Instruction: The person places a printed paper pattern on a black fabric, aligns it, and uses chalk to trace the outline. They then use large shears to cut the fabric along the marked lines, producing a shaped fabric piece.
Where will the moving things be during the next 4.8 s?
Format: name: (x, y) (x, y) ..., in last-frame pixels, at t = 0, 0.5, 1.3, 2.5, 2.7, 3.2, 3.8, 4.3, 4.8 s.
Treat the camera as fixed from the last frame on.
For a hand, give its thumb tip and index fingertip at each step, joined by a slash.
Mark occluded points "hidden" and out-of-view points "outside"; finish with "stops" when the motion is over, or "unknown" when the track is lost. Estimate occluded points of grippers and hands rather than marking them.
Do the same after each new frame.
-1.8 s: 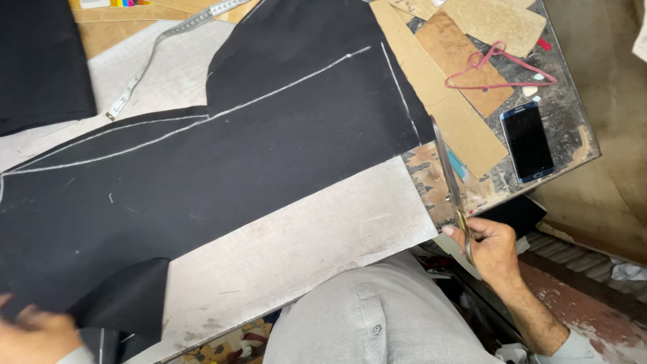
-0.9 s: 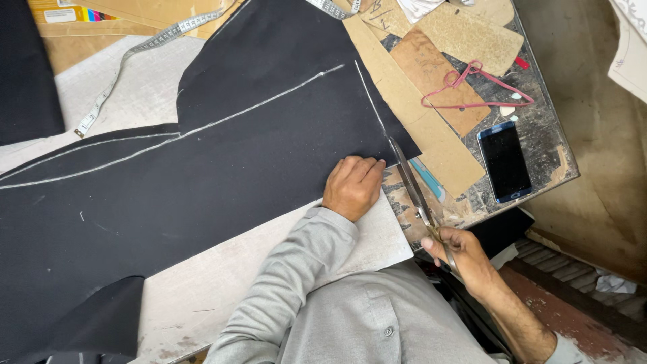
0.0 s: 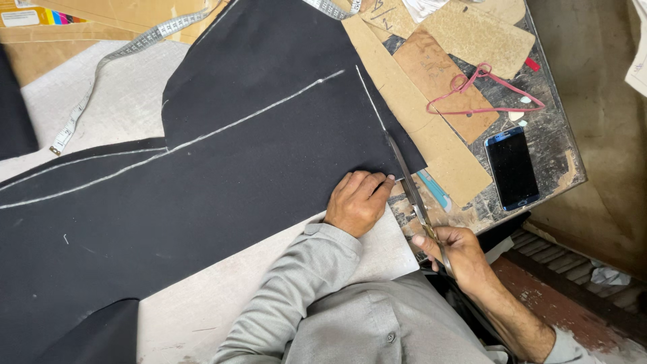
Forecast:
large brass-handled shears: (419, 207) (417, 202) (413, 190) (409, 175) (408, 170) (407, 168) (408, 169) (406, 146) (409, 146)
right hand: (416, 240)/(426, 257) (412, 235)/(415, 242) (406, 226)/(411, 234) (409, 210)/(413, 222) (406, 205)/(409, 214) (402, 200)/(405, 209) (404, 200)/(408, 213) (399, 174)/(404, 188) (400, 176)/(413, 195)

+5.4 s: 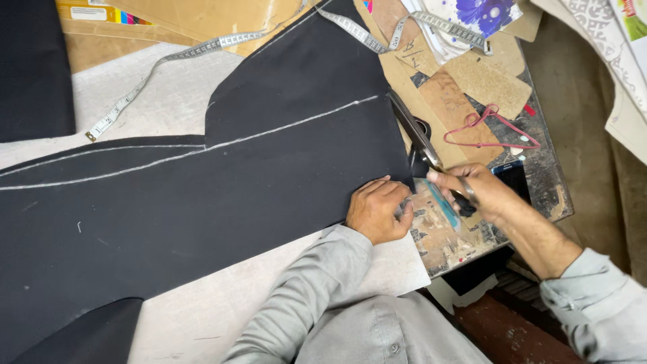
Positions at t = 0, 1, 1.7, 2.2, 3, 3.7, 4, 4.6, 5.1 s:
large brass-handled shears: (432, 158) (461, 83) (441, 78) (435, 78) (439, 77) (433, 74) (413, 81) (424, 76) (370, 80)
left hand: (410, 200)/(407, 195) (395, 119)/(393, 121) (401, 115)/(397, 116) (401, 118)/(396, 118) (399, 125)/(397, 125) (402, 116)/(399, 117) (404, 114)/(401, 116) (404, 113)/(401, 116) (412, 133)/(408, 125)
right hand: (432, 175)/(446, 189) (483, 103)/(486, 98) (469, 95)/(473, 88) (457, 98)/(460, 92) (456, 103)/(459, 87) (447, 102)/(456, 83) (431, 106)/(443, 92) (453, 97)/(462, 82) (400, 107)/(411, 88)

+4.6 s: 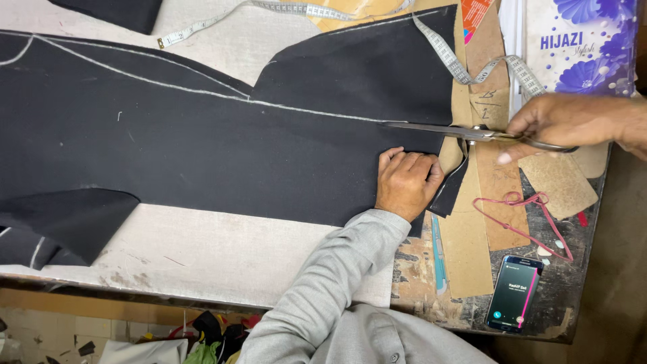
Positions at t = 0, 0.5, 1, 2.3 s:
large brass-handled shears: (477, 134) (421, 112) (373, 105) (373, 105)
left hand: (437, 160)/(433, 161) (435, 183)/(436, 173) (376, 267)/(385, 264) (358, 276)/(364, 272)
right hand: (495, 169)/(515, 159) (437, 153)/(459, 139) (378, 193)/(372, 184) (477, 321)/(536, 337)

